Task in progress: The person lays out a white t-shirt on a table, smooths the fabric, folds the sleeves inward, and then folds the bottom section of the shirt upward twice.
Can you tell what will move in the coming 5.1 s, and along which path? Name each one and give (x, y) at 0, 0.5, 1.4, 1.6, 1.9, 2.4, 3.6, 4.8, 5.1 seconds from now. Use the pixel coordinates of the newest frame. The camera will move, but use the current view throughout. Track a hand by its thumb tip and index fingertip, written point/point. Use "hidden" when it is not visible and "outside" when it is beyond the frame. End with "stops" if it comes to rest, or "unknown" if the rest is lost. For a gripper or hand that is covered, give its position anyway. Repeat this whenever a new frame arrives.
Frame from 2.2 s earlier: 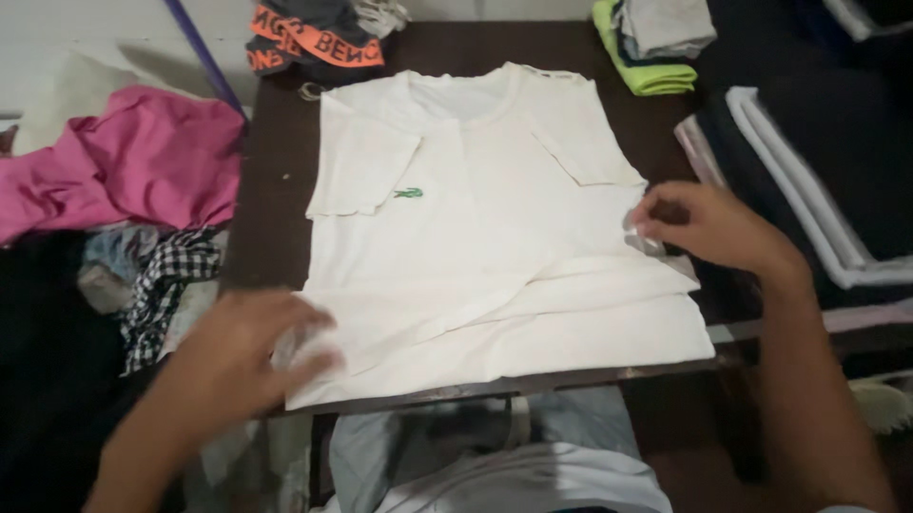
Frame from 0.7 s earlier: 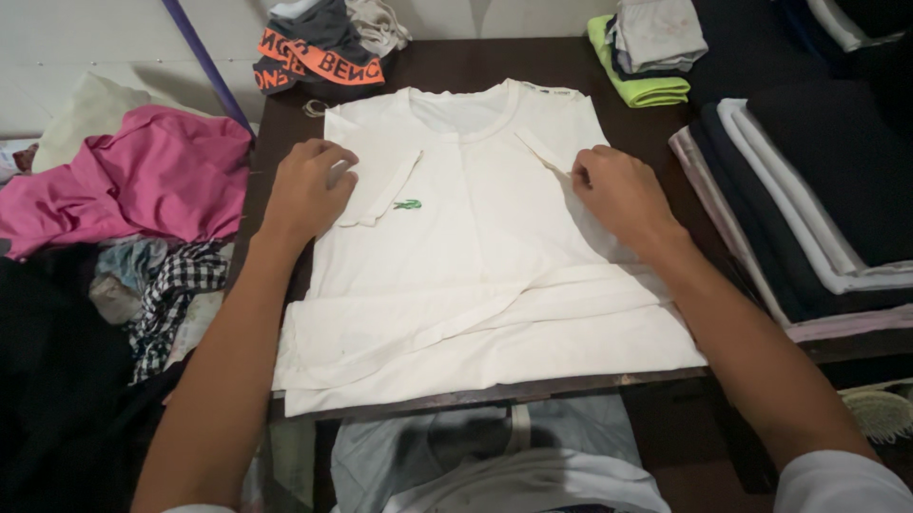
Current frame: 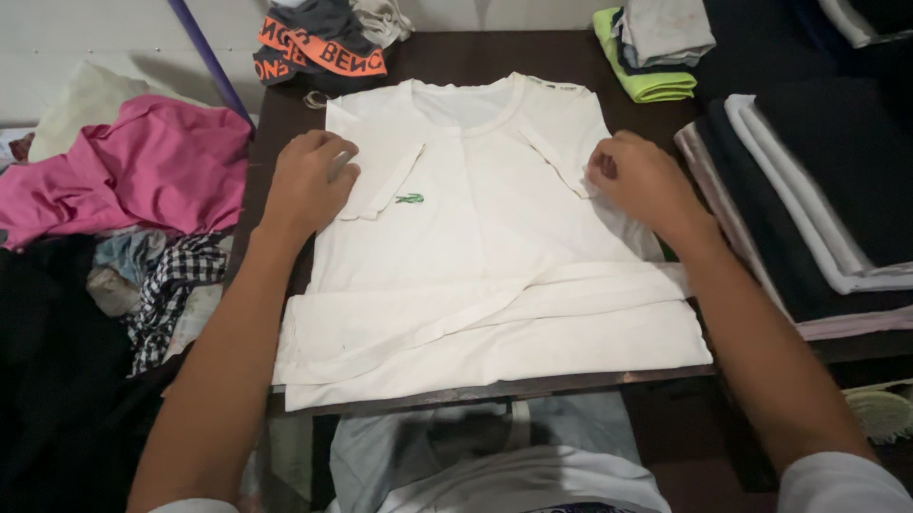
left hand: (352, 169)/(350, 153) (353, 163)/(351, 148) (397, 99)/(391, 79) (396, 107)/(386, 76) (390, 102)/(383, 75) (385, 97)/(393, 84) (318, 145)/(315, 120) (320, 144)/(321, 128) (320, 145)/(321, 129)
right hand: (590, 179)/(596, 174) (591, 188)/(599, 181) (535, 92)/(542, 62) (538, 96)/(547, 66) (537, 96)/(544, 65) (547, 98)/(547, 68) (584, 193)/(590, 180) stops

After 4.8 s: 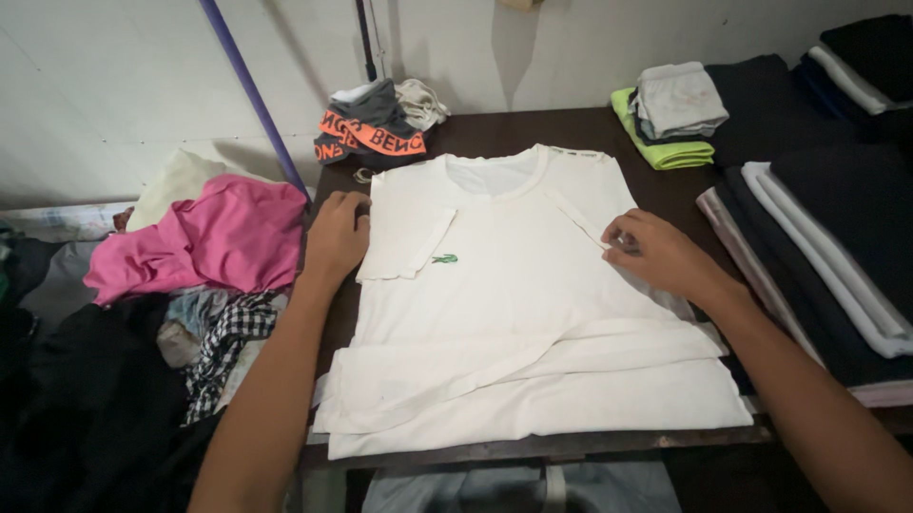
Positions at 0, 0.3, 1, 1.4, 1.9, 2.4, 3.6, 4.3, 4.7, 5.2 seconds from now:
left hand: (363, 217)/(365, 204) (364, 218)/(365, 205) (370, 220)/(372, 209) (364, 214)/(365, 203) (356, 211)/(359, 199) (361, 191)/(362, 180) (380, 185)/(374, 186) (391, 194)/(366, 185) (383, 278)/(360, 256) (375, 269)/(371, 262)
right hand: (607, 258)/(611, 247) (606, 258)/(611, 247) (511, 230)/(516, 227) (462, 215)/(462, 214) (399, 262)/(406, 265) (460, 219)/(463, 220) (464, 203)/(464, 207) (465, 197)/(466, 202) (463, 197)/(466, 201) (476, 195)/(473, 193)

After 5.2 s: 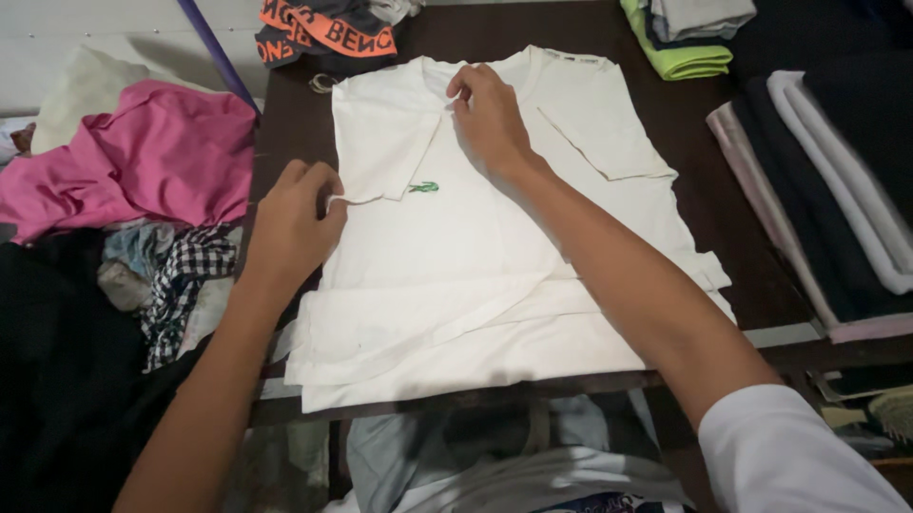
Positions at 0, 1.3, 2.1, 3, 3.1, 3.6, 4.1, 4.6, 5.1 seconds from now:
left hand: (338, 199)/(333, 191) (342, 203)/(335, 197) (329, 205)/(326, 194) (334, 212)/(297, 187) (334, 208)/(294, 183) (293, 153)/(287, 133) (326, 92)/(321, 77) (328, 91)/(316, 79) (317, 89)/(314, 82)
right hand: (456, 105)/(452, 102) (399, 201)/(403, 189) (398, 207)/(409, 206) (373, 214)/(369, 196) (362, 220)/(350, 192) (330, 237)/(320, 196) (321, 238)/(327, 211) (321, 222)/(320, 193) (534, 19)/(532, 13)

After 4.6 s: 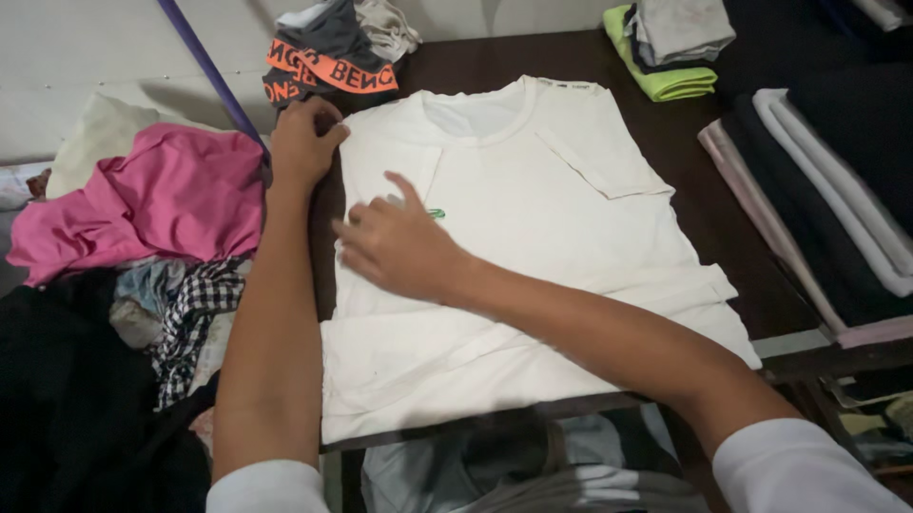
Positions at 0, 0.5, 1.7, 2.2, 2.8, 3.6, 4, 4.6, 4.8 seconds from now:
left hand: (345, 131)/(334, 120) (335, 129)/(332, 123) (405, 161)/(391, 132) (416, 253)/(400, 218) (352, 364)/(351, 339) (331, 232)/(330, 224) (341, 229)/(328, 210) (332, 265)/(306, 254) (312, 251)/(293, 222)
right hand: (345, 256)/(343, 228) (539, 61)/(537, 55) (580, 149)/(576, 123) (638, 194)/(633, 182) (713, 309)/(710, 292) (710, 216)/(707, 205) (693, 217)/(695, 201) (687, 207)/(689, 200) (700, 195)/(705, 185)

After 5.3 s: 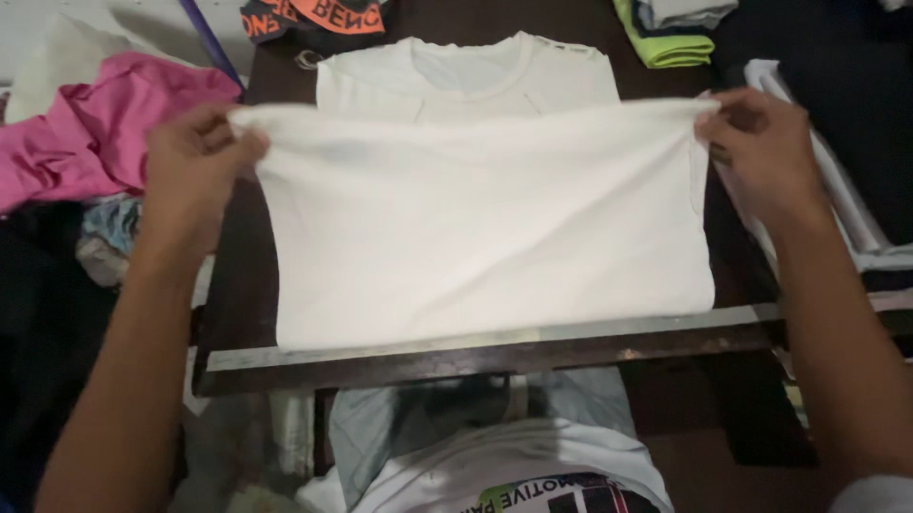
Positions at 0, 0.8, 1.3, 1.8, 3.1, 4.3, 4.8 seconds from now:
left hand: (262, 149)/(259, 126) (289, 151)/(280, 144) (283, 155)/(265, 133) (324, 325)/(273, 290) (283, 333)/(249, 283) (487, 308)/(476, 247) (476, 336)/(454, 249)
right hand: (698, 129)/(698, 115) (656, 143)/(658, 140) (683, 158)/(691, 153) (696, 297)/(692, 288) (703, 294)/(736, 246) (526, 296)/(539, 233) (573, 313)/(593, 231)

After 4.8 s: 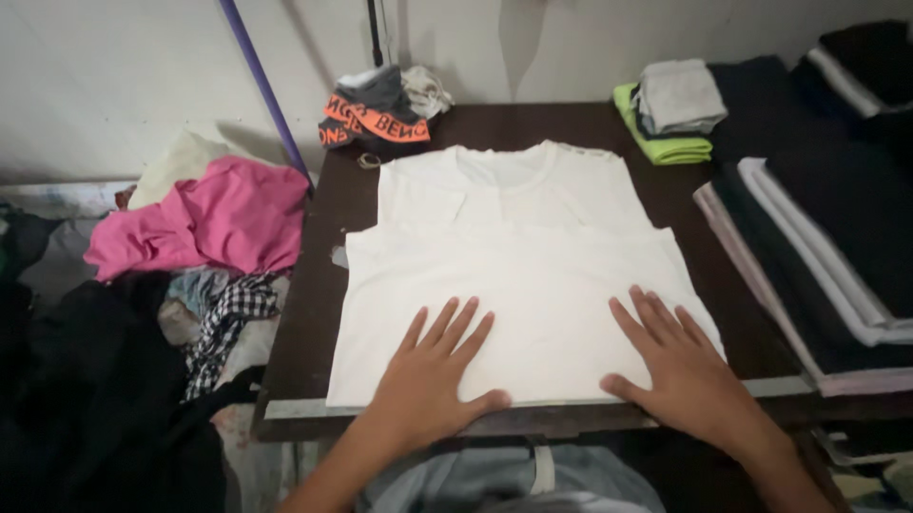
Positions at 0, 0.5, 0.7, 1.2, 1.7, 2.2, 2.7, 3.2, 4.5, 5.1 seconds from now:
left hand: (505, 396)/(486, 315) (548, 374)/(528, 306) (500, 391)/(482, 318) (529, 303)/(525, 259) (448, 288)/(438, 242) (421, 275)/(414, 245) (372, 255)/(373, 238) (497, 377)/(485, 305) (527, 388)/(517, 325) (520, 384)/(511, 321)
right hand: (598, 380)/(614, 303) (565, 344)/(568, 287) (622, 355)/(639, 294) (524, 293)/(515, 249) (608, 292)/(616, 243) (661, 256)/(663, 225) (678, 251)/(679, 238) (601, 371)/(610, 294) (642, 401)/(668, 325) (654, 392)/(680, 325)

